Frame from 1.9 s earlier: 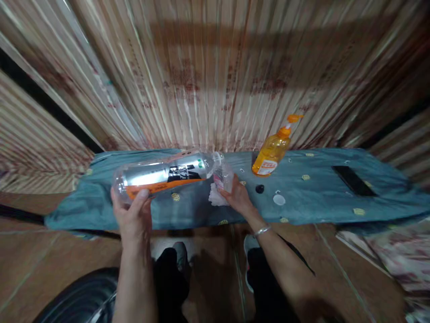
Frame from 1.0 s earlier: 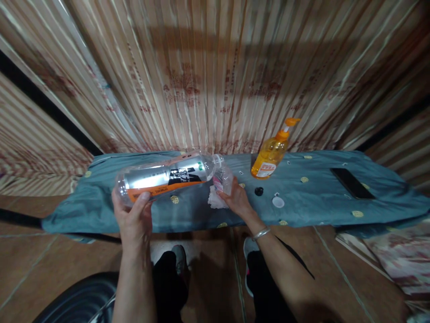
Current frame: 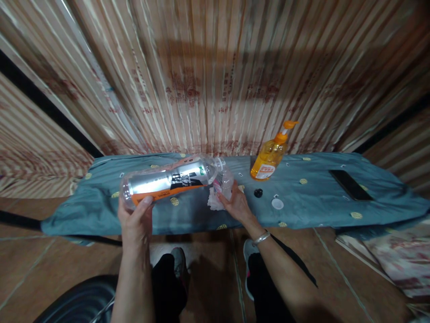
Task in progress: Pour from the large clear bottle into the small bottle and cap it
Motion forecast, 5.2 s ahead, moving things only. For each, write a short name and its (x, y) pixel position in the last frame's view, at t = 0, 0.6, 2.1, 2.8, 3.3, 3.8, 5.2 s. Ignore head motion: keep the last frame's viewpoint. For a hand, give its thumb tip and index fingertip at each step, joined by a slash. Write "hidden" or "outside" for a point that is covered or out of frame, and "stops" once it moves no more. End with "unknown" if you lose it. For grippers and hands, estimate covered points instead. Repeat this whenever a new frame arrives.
left hand: (154, 195)/(138, 178) (153, 195)/(132, 177) (154, 196)/(127, 180) (154, 196)/(128, 180) (153, 196)/(125, 179) (154, 195)/(128, 179) (154, 197)/(129, 180)

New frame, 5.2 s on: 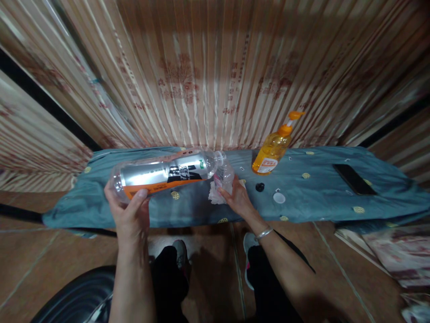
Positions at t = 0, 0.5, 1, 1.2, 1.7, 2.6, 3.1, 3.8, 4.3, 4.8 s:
large clear bottle with silver and orange label: (163, 174) (163, 174) (163, 174) (164, 174) (168, 174) (172, 175) (174, 179) (172, 176) (168, 175) (165, 176)
left hand: (151, 190)/(124, 173) (152, 189)/(121, 173) (151, 190)/(121, 171) (152, 189)/(122, 173) (152, 189)/(129, 173) (158, 186)/(145, 174) (155, 187)/(155, 182) (155, 184)/(151, 180) (151, 184)/(142, 175) (150, 186)/(128, 173)

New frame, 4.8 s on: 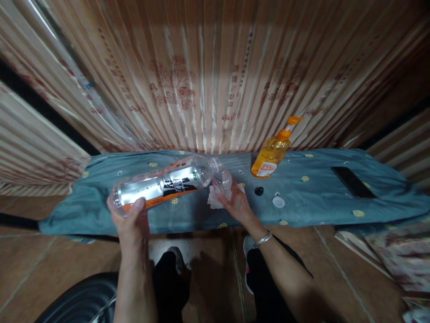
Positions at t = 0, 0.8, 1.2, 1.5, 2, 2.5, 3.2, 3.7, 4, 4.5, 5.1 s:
left hand: (148, 196)/(126, 182) (145, 200)/(115, 187) (145, 201)/(114, 188) (145, 201)/(114, 186) stops

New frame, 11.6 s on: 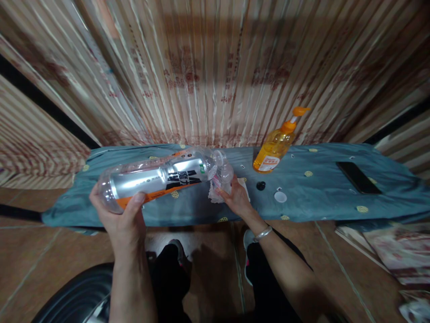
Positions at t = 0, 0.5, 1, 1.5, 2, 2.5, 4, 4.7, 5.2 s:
large clear bottle with silver and orange label: (158, 179) (158, 178) (159, 178) (161, 180) (164, 184) (163, 188) (169, 187) stops
left hand: (147, 194)/(110, 177) (148, 194)/(110, 178) (148, 192)/(110, 177) (145, 194)/(107, 182) (149, 200)/(107, 179) (150, 206)/(108, 183) (159, 214)/(112, 178) (155, 212)/(113, 177) (155, 212)/(111, 176)

